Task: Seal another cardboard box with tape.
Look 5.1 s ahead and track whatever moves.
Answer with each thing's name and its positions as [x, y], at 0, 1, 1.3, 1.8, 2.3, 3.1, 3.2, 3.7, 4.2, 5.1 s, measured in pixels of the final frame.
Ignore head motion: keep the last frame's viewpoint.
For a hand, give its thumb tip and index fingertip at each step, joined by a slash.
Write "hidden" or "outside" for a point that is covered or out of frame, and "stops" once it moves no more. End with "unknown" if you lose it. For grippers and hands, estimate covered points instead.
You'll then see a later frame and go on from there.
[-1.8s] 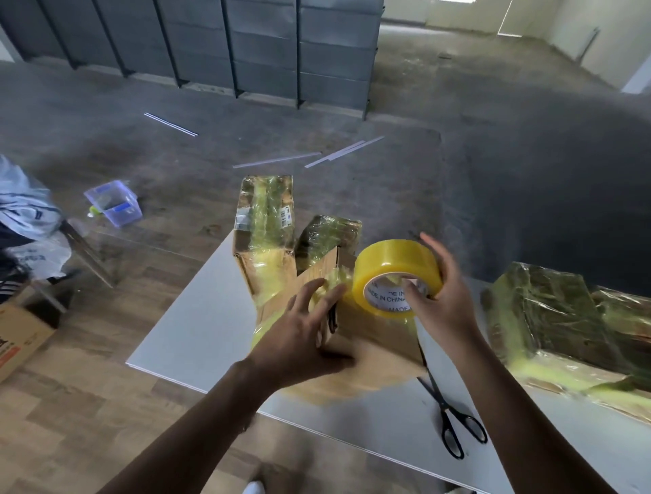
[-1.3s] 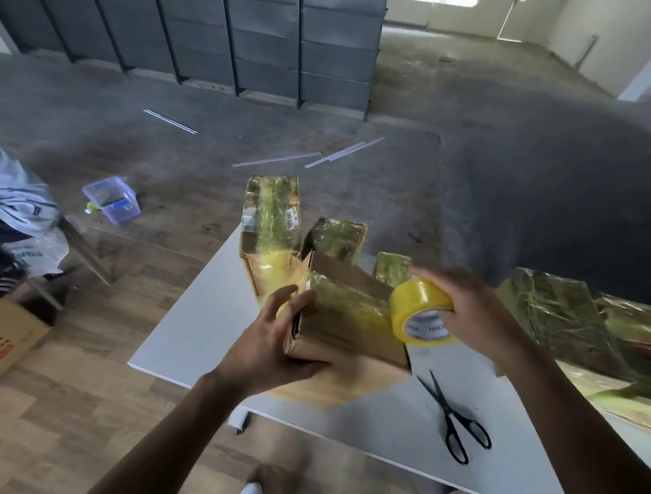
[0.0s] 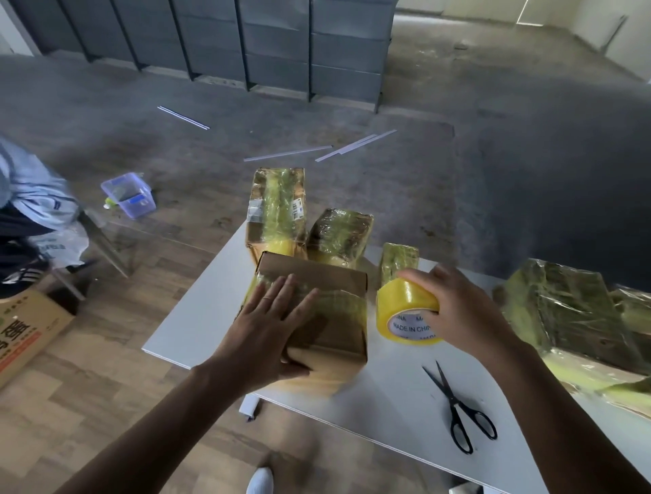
brown cardboard box: [308, 321] [287, 324] [288, 327] [336, 327] [324, 330] [314, 329] [314, 329] [300, 327] [304, 337] [305, 332]
yellow tape roll: [409, 312] [369, 339] [377, 334] [409, 311] [374, 308] [389, 332] [385, 328] [367, 321] [380, 319] [395, 319]
left hand: [304, 384]/[312, 293] [330, 360]/[327, 291] [316, 386]/[315, 316] [340, 353]/[321, 289] [296, 378]/[319, 290] [270, 373]/[286, 292] [264, 373]/[281, 293] [276, 391]/[287, 300] [277, 404]/[273, 322] [325, 397]/[320, 316]
right hand: [420, 310]/[395, 268] [386, 358]/[364, 316] [393, 336]/[380, 298] [416, 316]/[413, 273] [386, 312]/[390, 261] [415, 337]/[378, 285] [410, 338]/[377, 286] [368, 329]/[381, 289] [397, 323]/[377, 279] [409, 326]/[406, 292]

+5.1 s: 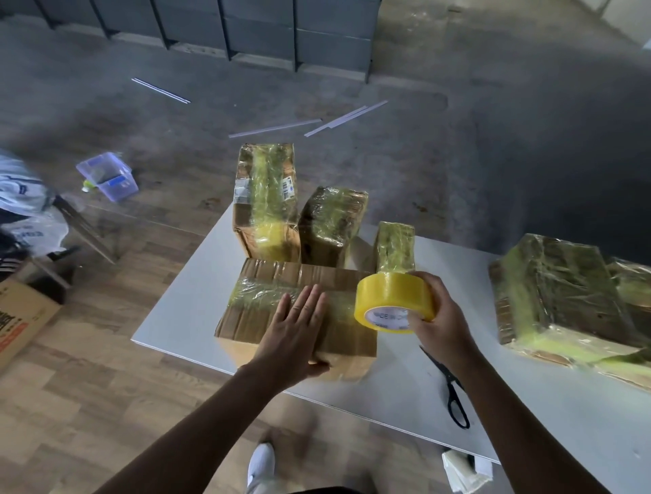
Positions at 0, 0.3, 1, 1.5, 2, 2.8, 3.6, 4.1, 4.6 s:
brown cardboard box: [300, 318] [300, 317] [303, 318] [303, 319] [312, 317] [337, 309] [331, 306] [308, 307] [301, 307]
yellow tape roll: [394, 303] [434, 320] [401, 335] [401, 339] [417, 305] [419, 259] [411, 263] [417, 286] [396, 319]
left hand: [323, 382]/[316, 300] [321, 381]/[325, 304] [354, 354]/[351, 291] [370, 354]/[390, 303] [372, 349]/[378, 278] [341, 327]/[325, 256] [334, 350]/[330, 252] [314, 349]/[310, 261] [311, 355]/[309, 271]
right hand: [408, 309]/[406, 274] [441, 322]/[433, 290] [404, 339]/[407, 307] [412, 344]/[411, 313] [431, 304]/[429, 265] [443, 265]/[431, 219] [425, 270]/[428, 225] [437, 291]/[420, 245] [406, 322]/[393, 285]

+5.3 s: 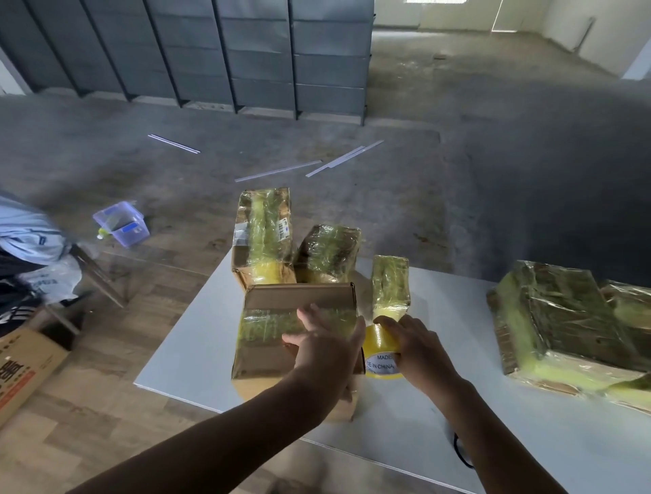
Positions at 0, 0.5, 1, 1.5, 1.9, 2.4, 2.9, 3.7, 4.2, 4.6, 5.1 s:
brown cardboard box: [297, 346] [295, 343] [359, 352] [331, 360] [335, 354] [334, 353] [334, 350] [331, 352] stops
yellow tape roll: [382, 351] [379, 346] [393, 304] [314, 320] [356, 324] [388, 334] [427, 342] [433, 373] [436, 372] [446, 385] [426, 385]
left hand: [352, 391]/[365, 308] [337, 380]/[351, 312] [347, 381]/[337, 308] [284, 408]/[279, 329] [276, 407]/[269, 329] [333, 399]/[322, 312] [333, 400]/[332, 315] [383, 407]/[390, 334] [397, 401]/[414, 348] [394, 403]/[413, 350] [377, 428]/[388, 347]
right hand: [384, 356]/[377, 315] [393, 341]/[382, 299] [405, 300]/[400, 257] [322, 336]/[327, 297] [366, 327]/[362, 293] [392, 343]/[390, 302] [433, 343]/[421, 302] [432, 367]/[419, 333] [456, 381]/[444, 340] [451, 387]/[442, 352] [443, 395]/[443, 360]

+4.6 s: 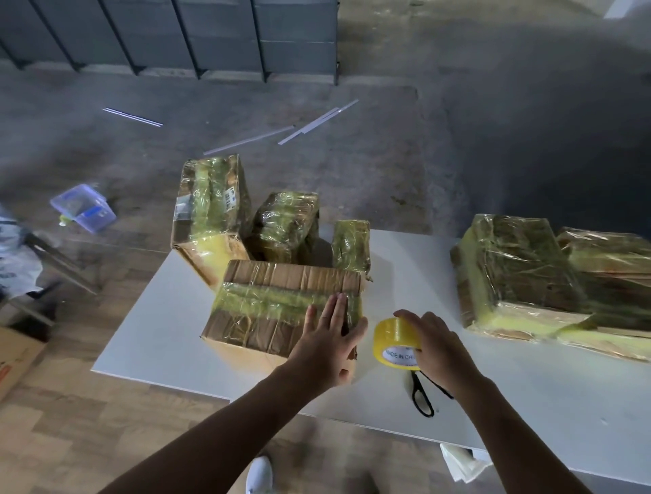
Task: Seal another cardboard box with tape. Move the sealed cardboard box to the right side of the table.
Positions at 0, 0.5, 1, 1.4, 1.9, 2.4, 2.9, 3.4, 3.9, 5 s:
brown cardboard box: [285, 318] [283, 319] [266, 357] [255, 358] [260, 355] [263, 355] [264, 337] stops
yellow tape roll: [400, 343] [383, 345] [378, 355] [376, 365] [390, 392] [375, 384] [380, 383] [371, 383] [365, 376] [398, 406]
black-handled scissors: [416, 377] [416, 377] [416, 377] [416, 377] [416, 377] [416, 377] [416, 367] [406, 365] [393, 360] [370, 319]
left hand: [348, 365]/[365, 312] [330, 391]/[339, 312] [309, 288]/[306, 290] [336, 345]/[328, 309] [333, 332]/[323, 302] [344, 354]/[343, 334] [384, 412]/[382, 411] [351, 421]/[346, 414] [373, 395]/[378, 380] [343, 442]/[359, 436]
right hand: [404, 345]/[396, 311] [399, 353]/[399, 319] [391, 337]/[398, 324] [389, 347]/[393, 341] [399, 370]/[392, 348] [385, 369]/[381, 341] [419, 385]/[434, 375] [418, 389]/[416, 375] [390, 378]/[401, 372] [347, 342]/[373, 328]

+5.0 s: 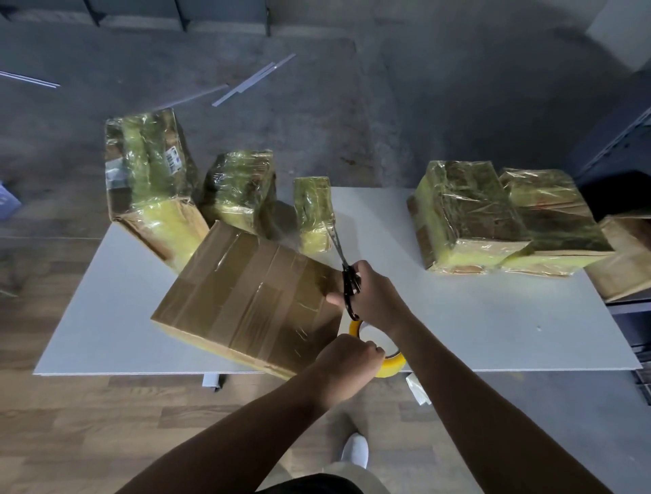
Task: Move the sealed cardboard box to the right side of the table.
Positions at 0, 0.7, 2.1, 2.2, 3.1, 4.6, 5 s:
brown cardboard box: [249, 298] [249, 298] [249, 298] [249, 298] [249, 298] [225, 311] [224, 312]
yellow tape roll: [378, 346] [372, 325] [377, 333] [378, 333] [376, 336] [372, 327] [372, 327]
black-handled scissors: [347, 269] [366, 260] [342, 294] [343, 291] [408, 294] [404, 303] [404, 303]
left hand: [332, 388]/[347, 379] [339, 338]/[347, 338] [345, 339]/[352, 341] [346, 341]/[352, 342] [352, 339]/[360, 339] [273, 275]/[272, 263] [277, 278]/[275, 263]
right hand: [326, 295]/[349, 279] [378, 282]/[387, 265] [359, 311]/[370, 296] [361, 304]/[368, 295] [410, 306]/[420, 309] [288, 245]/[291, 246] [302, 255]/[295, 281]

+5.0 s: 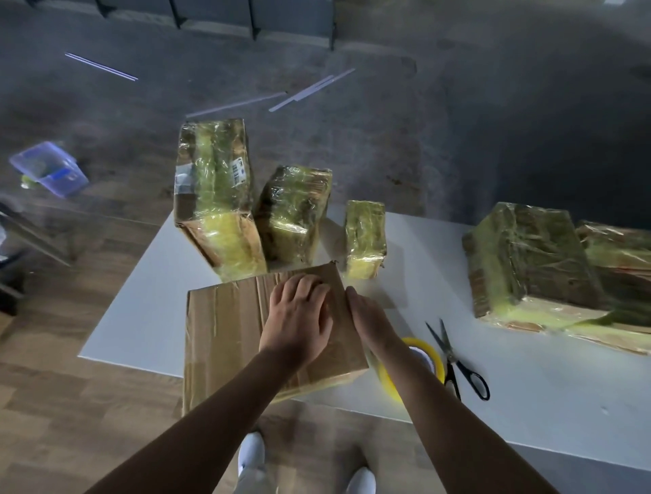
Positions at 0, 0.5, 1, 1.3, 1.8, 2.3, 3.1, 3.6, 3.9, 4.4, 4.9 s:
brown cardboard box: [271, 338] [278, 339] [295, 332] [297, 338] [302, 333] [346, 304] [308, 319] [266, 337] [275, 344] [293, 341] [304, 327]
left hand: [326, 308]/[324, 290] [200, 288]/[182, 297] [230, 290]/[236, 304] [267, 324]/[221, 309] [254, 324]/[248, 326] [316, 257]/[304, 232] [390, 232]/[397, 231] [233, 278]/[248, 260] [249, 293]/[246, 275] [284, 296]/[265, 282] [303, 303]/[269, 286]
right hand: [352, 285]/[340, 310] [330, 275]/[329, 294] [357, 265]/[366, 274] [332, 309]/[378, 286] [372, 297]/[375, 295] [415, 311]/[403, 270] [404, 290]/[402, 269] [328, 288]/[335, 271] [331, 289]/[338, 273] [349, 296]/[361, 280] [371, 285]/[378, 274]

